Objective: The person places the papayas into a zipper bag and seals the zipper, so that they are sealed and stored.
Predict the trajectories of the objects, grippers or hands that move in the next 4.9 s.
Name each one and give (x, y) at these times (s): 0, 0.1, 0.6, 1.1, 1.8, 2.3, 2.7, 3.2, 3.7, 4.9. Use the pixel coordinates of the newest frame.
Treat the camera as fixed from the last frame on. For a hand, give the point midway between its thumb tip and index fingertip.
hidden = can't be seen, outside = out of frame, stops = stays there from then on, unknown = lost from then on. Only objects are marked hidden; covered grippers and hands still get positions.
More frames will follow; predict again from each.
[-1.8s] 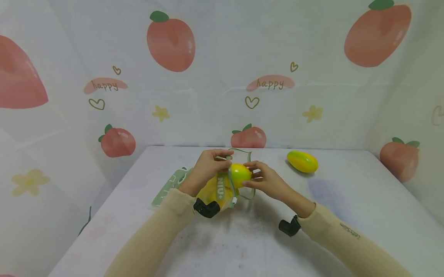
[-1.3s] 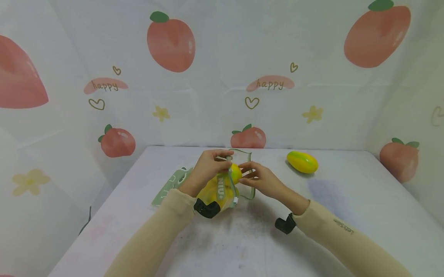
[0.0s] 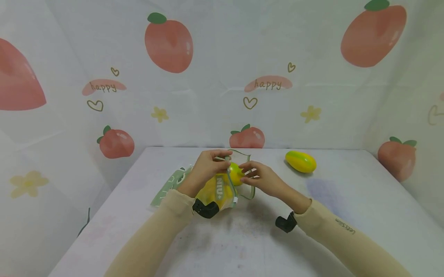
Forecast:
yellow-green papaya: (300, 162) (300, 162) (300, 162) (300, 162) (300, 162) (300, 162) (300, 162) (301, 162) (300, 162) (285, 153)

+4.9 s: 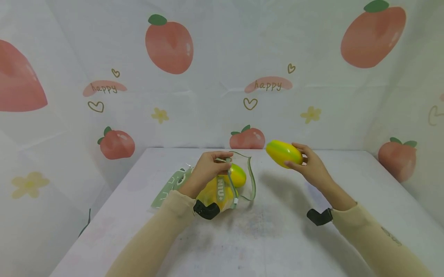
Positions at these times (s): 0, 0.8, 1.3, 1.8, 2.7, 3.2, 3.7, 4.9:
yellow-green papaya: (284, 154) (264, 174) (259, 180) (255, 182) (240, 182) (234, 181) (229, 180) (224, 178)
right hand: (288, 153) (267, 175) (261, 181) (257, 181) (241, 181) (238, 182) (237, 181) (235, 180)

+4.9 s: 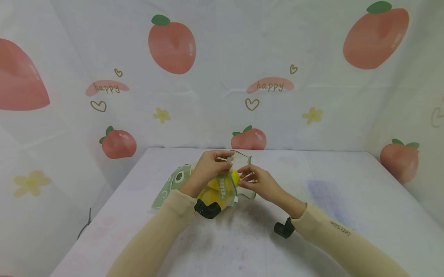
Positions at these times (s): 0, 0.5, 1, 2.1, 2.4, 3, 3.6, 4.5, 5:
left hand: (233, 160) (233, 160) (232, 160) (232, 159) (232, 159) (231, 159) (232, 159) (232, 159) (225, 155)
right hand: (236, 180) (239, 179) (238, 180) (231, 180) (235, 178) (246, 177) (243, 204) (232, 205) (235, 205)

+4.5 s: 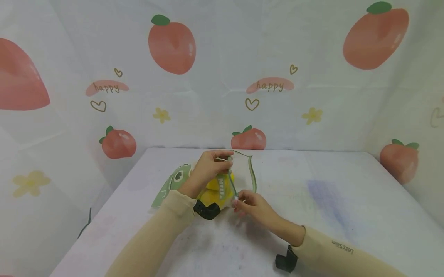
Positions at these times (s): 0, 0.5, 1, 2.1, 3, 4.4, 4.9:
left hand: (232, 159) (225, 155) (224, 181) (230, 206) (232, 205) (233, 213) (238, 229)
right hand: (232, 205) (235, 205) (235, 204) (236, 203) (235, 200) (241, 164) (246, 161)

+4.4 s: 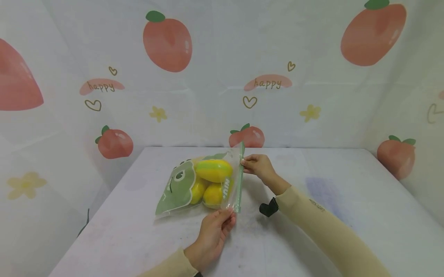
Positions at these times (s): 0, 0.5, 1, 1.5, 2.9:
clear zipper bag with green cartoon print: (201, 185) (204, 193) (206, 197) (209, 196) (228, 188)
yellow-green papaya: (214, 170) (216, 180) (219, 184) (220, 183) (242, 176)
left hand: (232, 212) (237, 228) (243, 235) (235, 237) (166, 172)
right hand: (240, 162) (245, 159) (249, 157) (249, 158) (270, 172)

